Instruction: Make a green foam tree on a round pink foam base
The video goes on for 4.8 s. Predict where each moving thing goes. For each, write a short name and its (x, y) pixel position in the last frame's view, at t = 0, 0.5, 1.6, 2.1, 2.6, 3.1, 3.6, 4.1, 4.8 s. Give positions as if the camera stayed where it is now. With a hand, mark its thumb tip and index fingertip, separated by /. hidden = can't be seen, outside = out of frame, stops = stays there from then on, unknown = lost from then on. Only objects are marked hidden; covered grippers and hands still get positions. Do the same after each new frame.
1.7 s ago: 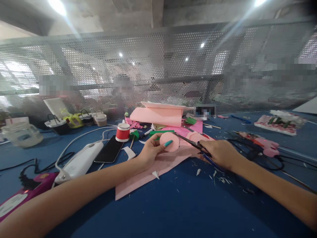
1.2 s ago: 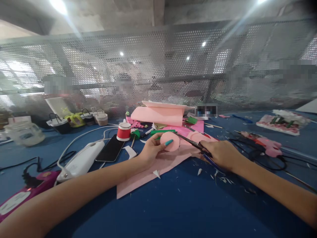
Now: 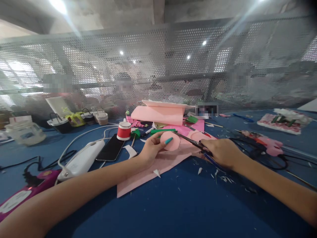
left hand: (170, 142)/(168, 133) (169, 142)/(168, 133) (170, 140)/(167, 133) (170, 140)/(167, 134) (168, 140)/(163, 129) (168, 143)/(164, 132) (169, 142)/(164, 135) (169, 144)/(163, 137) (170, 143)/(162, 138)
right hand: (198, 152)/(203, 148) (198, 153)/(204, 149) (197, 152)/(202, 146) (198, 153)/(204, 149) (201, 147)/(205, 144) (197, 152)/(204, 150) stops

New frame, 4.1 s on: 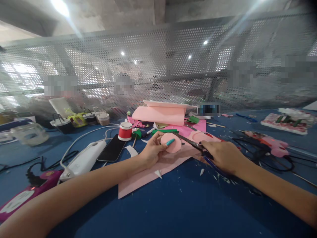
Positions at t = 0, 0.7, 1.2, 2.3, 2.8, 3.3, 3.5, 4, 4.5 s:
round pink foam base: (171, 143) (171, 143) (171, 142) (170, 142) (175, 150) (170, 142) stops
left hand: (171, 144)/(165, 138) (171, 144)/(164, 138) (171, 144)/(164, 139) (170, 142)/(166, 134) (175, 147)/(173, 140) (174, 146)/(166, 137) stops
right hand: (198, 155)/(203, 148) (199, 154)/(203, 146) (198, 154)/(203, 147) (202, 149)/(205, 146) (199, 154)/(204, 150) (200, 152)/(203, 147) (200, 153)/(202, 146) (199, 154)/(203, 149) (200, 151)/(204, 147)

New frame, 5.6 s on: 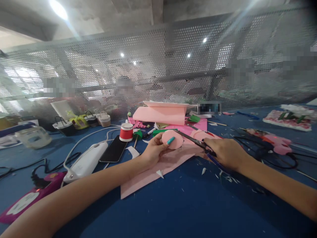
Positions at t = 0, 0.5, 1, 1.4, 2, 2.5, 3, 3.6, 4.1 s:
large blue-handled scissors: (203, 145) (204, 143) (201, 145) (202, 145) (202, 145) (202, 145) (202, 146) (202, 147) (211, 135)
left hand: (172, 144)/(169, 134) (172, 143)/(170, 135) (172, 141)/(169, 134) (171, 142)/(169, 133) (172, 142)/(171, 134) (172, 142)/(171, 134) (173, 141)/(173, 133) (174, 141)/(172, 132) (174, 146)/(166, 129)
right hand: (201, 152)/(205, 147) (202, 150)/(206, 146) (201, 152)/(205, 147) (200, 153)/(205, 148) (201, 152)/(205, 148) (201, 152)/(208, 150) (202, 152)/(206, 149) (201, 154)/(206, 151) (210, 137)/(217, 141)

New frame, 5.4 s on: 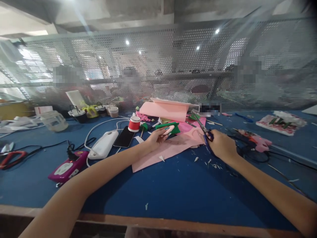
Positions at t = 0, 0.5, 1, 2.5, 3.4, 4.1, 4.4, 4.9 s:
round pink foam base: (169, 130) (178, 144) (178, 142) (179, 144) (179, 144) (179, 144) (180, 143) (176, 143)
large blue-handled scissors: (205, 132) (209, 131) (209, 133) (210, 138) (218, 143) stops
green foam tree: (144, 128) (144, 128) (144, 128) (145, 126) (158, 111) (173, 124) (174, 125) (176, 129)
left hand: (166, 130)/(168, 126) (180, 153)/(180, 137) (179, 151)/(180, 138) (144, 133)/(145, 134) (161, 120)/(159, 118) (178, 136)/(173, 132) (180, 135)/(174, 130) (180, 139)/(176, 132)
right hand: (206, 135)/(210, 138) (210, 134)/(215, 137) (210, 136)/(214, 140) (204, 138)/(207, 137) (170, 156)/(171, 140) (173, 146)/(177, 141) (176, 149)/(181, 134) (175, 148)/(179, 134)

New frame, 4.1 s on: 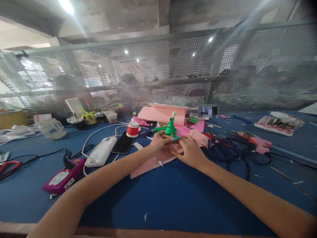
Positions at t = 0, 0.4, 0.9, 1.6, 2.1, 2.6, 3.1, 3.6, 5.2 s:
green foam tree: (171, 128) (172, 128) (175, 133) (173, 131) (173, 129) (171, 130) (172, 130) (164, 127) (173, 131)
pink hot glue gun: (259, 143) (259, 143) (259, 143) (259, 143) (258, 137) (257, 119) (213, 125) (196, 132) (206, 127)
right hand: (172, 150)/(176, 145) (176, 153)/(180, 138) (175, 153)/(178, 138) (176, 151)/(179, 136) (238, 125)/(266, 125) (241, 122)/(253, 127) (210, 130)/(219, 131) (197, 139)/(202, 138) (206, 134)/(213, 132)

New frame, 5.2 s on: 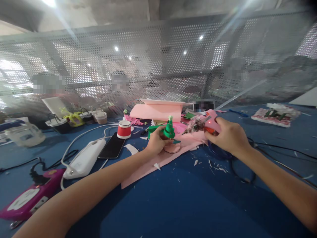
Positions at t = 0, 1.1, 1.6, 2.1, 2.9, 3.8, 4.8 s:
large blue-handled scissors: (215, 147) (215, 147) (215, 147) (215, 139) (214, 124) (221, 115) hidden
green foam tree: (169, 130) (167, 128) (164, 127) (160, 128) (157, 128) (156, 110) (174, 120)
pink hot glue gun: (206, 122) (205, 127) (232, 130) (259, 133) stops
left hand: (175, 141)/(169, 128) (172, 138)/(168, 129) (175, 138)/(168, 127) (169, 133)/(163, 128) (167, 132)/(162, 130) (167, 112)/(161, 111) (184, 131)/(180, 122)

